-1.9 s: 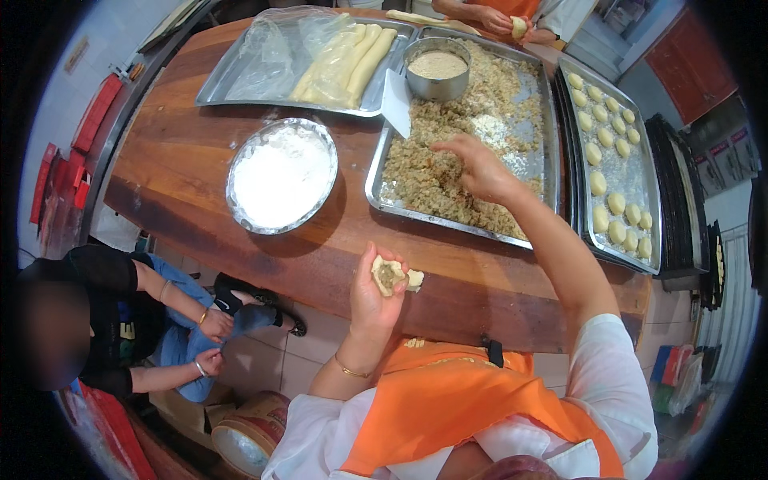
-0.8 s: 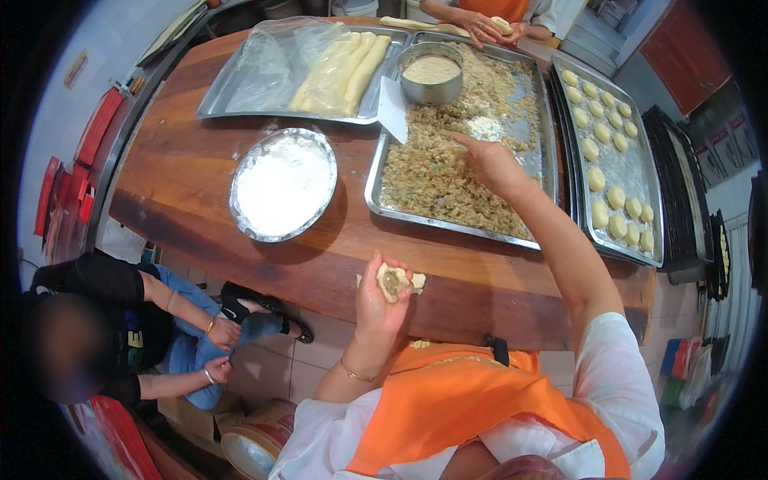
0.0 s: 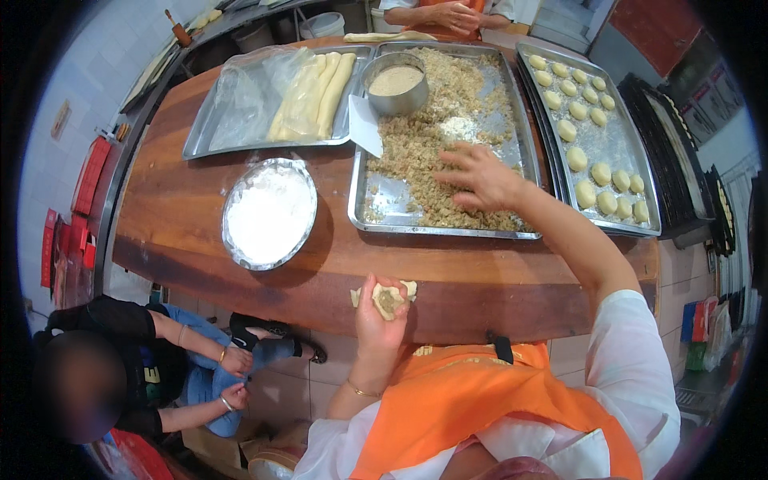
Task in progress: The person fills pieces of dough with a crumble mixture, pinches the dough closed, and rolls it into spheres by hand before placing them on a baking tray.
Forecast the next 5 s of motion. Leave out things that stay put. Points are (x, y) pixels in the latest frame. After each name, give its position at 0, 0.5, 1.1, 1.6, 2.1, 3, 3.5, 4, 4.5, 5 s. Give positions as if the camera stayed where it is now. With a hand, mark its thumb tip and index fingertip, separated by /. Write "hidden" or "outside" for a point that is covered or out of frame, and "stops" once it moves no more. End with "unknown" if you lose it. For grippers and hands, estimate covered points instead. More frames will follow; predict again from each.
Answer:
filled dough ball: (386, 301) (384, 303) (393, 290) (436, 254) (445, 240) (428, 237) (447, 248) (467, 252) (451, 218) (464, 228)
left hand: (367, 276)/(380, 286) (363, 277)/(377, 287) (369, 268)/(389, 270) (415, 230)/(429, 232) (426, 218)/(446, 217) (410, 212)/(431, 217) (429, 219)/(440, 214) (438, 232)/(468, 229) (429, 201)/(459, 204) (452, 213)/(473, 201)
right hand: (455, 198)/(438, 178) (466, 145)/(461, 116) (496, 183)/(492, 140) (500, 203)/(503, 168) (479, 234)/(481, 179) (479, 263)/(484, 219) (444, 257)/(434, 209) (457, 267)/(446, 211) (479, 202)/(476, 160) (461, 235)/(455, 203)

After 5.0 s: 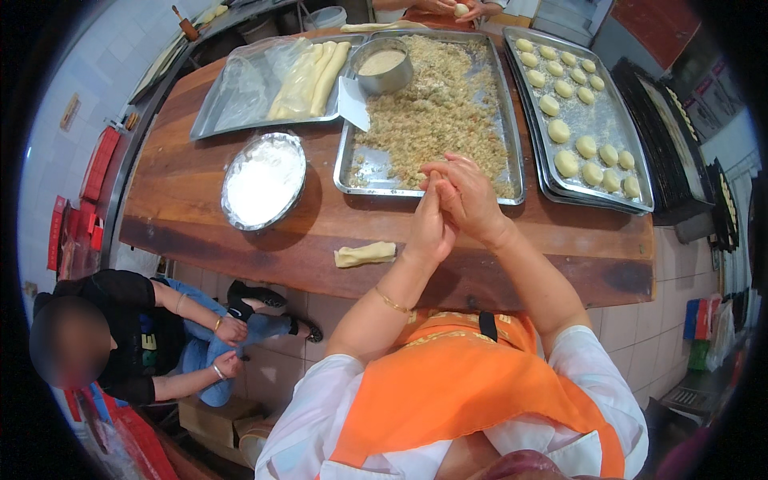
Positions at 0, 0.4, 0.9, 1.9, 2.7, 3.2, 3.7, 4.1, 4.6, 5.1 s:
filled dough ball: (439, 189) (449, 195) (462, 206) (460, 232) (456, 234) (444, 223) (431, 224) (436, 228) (441, 239) (447, 262)
left hand: (427, 174)/(449, 165) (438, 183)/(460, 175) (444, 188)/(471, 189) (449, 222)/(470, 208) (457, 228)/(476, 221) (420, 205)/(453, 198) (413, 206)/(442, 203) (422, 206)/(451, 202) (425, 209)/(456, 216) (469, 277)/(466, 249)
right hand: (434, 192)/(427, 162) (438, 192)/(424, 156) (453, 198)/(433, 184) (471, 207)/(428, 209) (463, 207)/(432, 213) (463, 209)/(472, 198) (458, 222)/(462, 212) (461, 226)/(468, 219) (461, 239)/(469, 233) (465, 257)/(466, 251)

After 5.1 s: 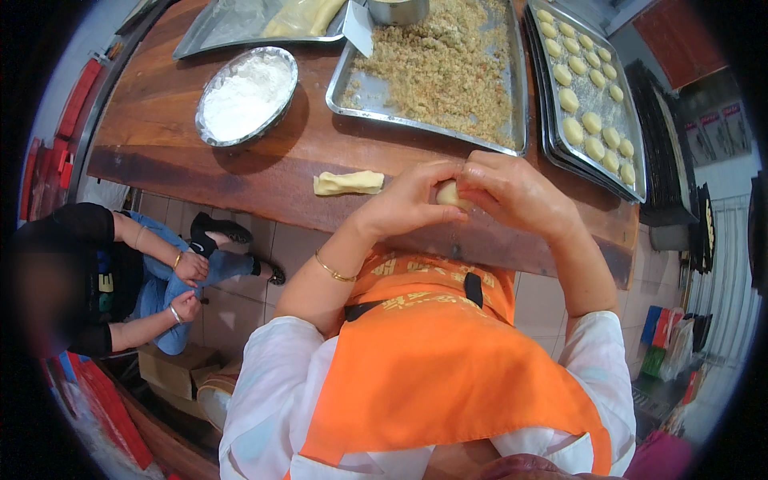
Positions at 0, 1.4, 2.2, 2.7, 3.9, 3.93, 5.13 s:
filled dough ball: (451, 196) hidden (439, 196) (481, 166) (586, 95) stops
pale dough piece: (348, 182) (348, 182) (348, 182) (348, 182) (355, 186) (355, 186) (414, 192)
left hand: (469, 219)/(469, 188) (448, 183)/(449, 149) (438, 188)/(447, 181) (476, 165)/(477, 153) (334, 204)/(331, 180) (336, 203)/(333, 180) (423, 179)/(408, 174)
right hand: (468, 196)/(471, 189) (512, 202)/(514, 181) (447, 220)/(460, 174) (487, 178)/(497, 141) (405, 190)/(403, 170) (395, 188)/(392, 165) (415, 208)/(411, 192)

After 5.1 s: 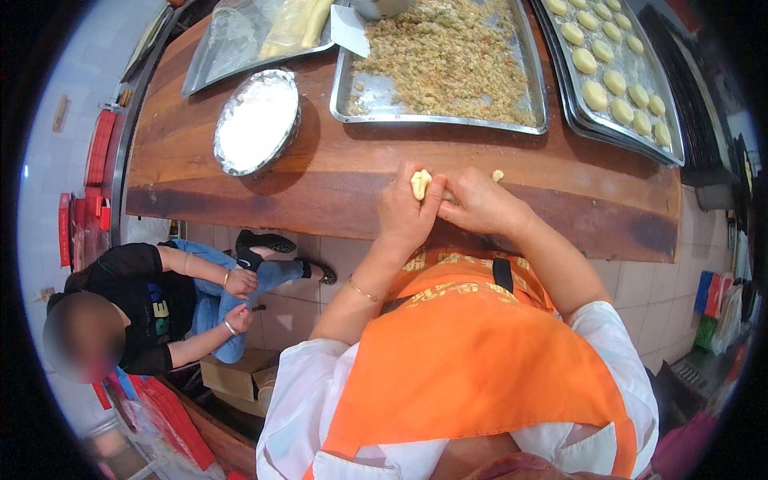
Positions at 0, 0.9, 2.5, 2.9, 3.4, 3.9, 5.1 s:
pale dough piece: (432, 190) (451, 206) (442, 212) hidden hidden hidden (438, 193)
left hand: (438, 175)/(424, 172) (435, 198)/(438, 183) (487, 169)/(494, 136) (482, 192)/(483, 152) (483, 192)/(480, 156) (483, 189)/(480, 156) (426, 182)/(430, 182)
right hand: (436, 206)/(430, 190) (451, 203)/(451, 198) (523, 180)/(519, 164) (529, 122)/(530, 111) (483, 88)/(488, 81) (462, 86)/(472, 76) (512, 38)/(489, 42)

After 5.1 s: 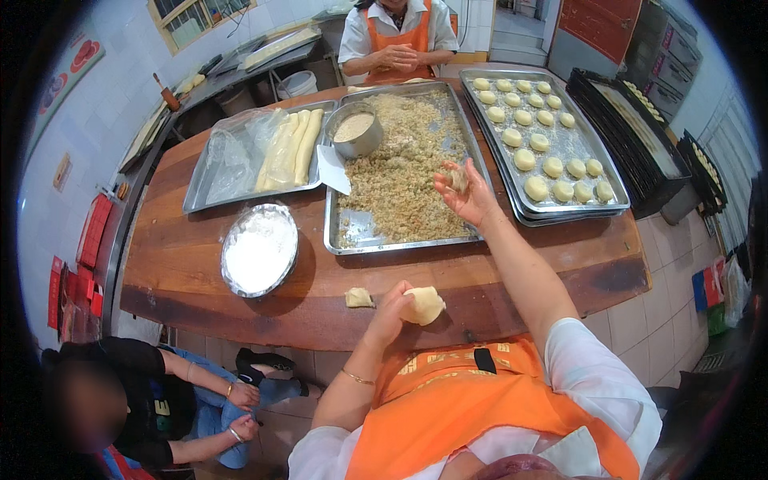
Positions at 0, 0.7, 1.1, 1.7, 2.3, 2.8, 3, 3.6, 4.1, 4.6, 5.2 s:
pale dough piece: (422, 305) (421, 229) (425, 215) (422, 198) (422, 195) (430, 221) (425, 222) (415, 215) (426, 216) (424, 219) (437, 222)
clump of crumble filling: (458, 180) (461, 181) (461, 187) (433, 204) (427, 195) (432, 221) (427, 219) (414, 214) (428, 216) (425, 223) hidden
left hand: (411, 297)/(414, 296) (413, 220)/(424, 210) (418, 202)/(426, 198) (421, 193)/(428, 192) (399, 181)/(421, 176) (407, 198)/(420, 199) (403, 200)/(418, 203) (397, 199)/(411, 193) (409, 194)/(424, 195) (409, 197)/(426, 199) (416, 211)/(435, 200)
right hand: (466, 160)/(448, 168) (452, 174)/(449, 184) (455, 169)/(453, 178) (435, 208)/(432, 192) (432, 201)/(432, 187) (431, 216)/(423, 188) (424, 219)/(414, 198) (422, 203)/(417, 177) (426, 215)/(413, 186) (428, 218)/(411, 195) (422, 239)/(414, 209)

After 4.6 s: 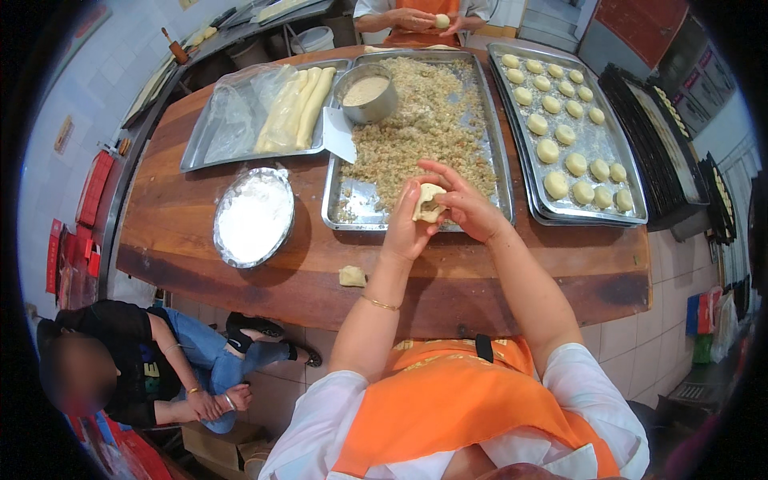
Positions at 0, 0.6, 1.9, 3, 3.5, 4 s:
pale dough piece: (430, 203) (444, 208) (462, 236) (463, 244) (464, 251) (459, 248)
left hand: (414, 177)/(434, 181) (422, 192)/(443, 182) (443, 223)/(468, 219) (443, 232)/(466, 223) (455, 244)/(473, 231) (454, 243)/(472, 225)
right hand: (433, 202)/(418, 173) (424, 226)/(420, 191) (447, 227)/(423, 219) (467, 223)/(421, 220) (464, 227)/(426, 235) (466, 235)/(425, 230)

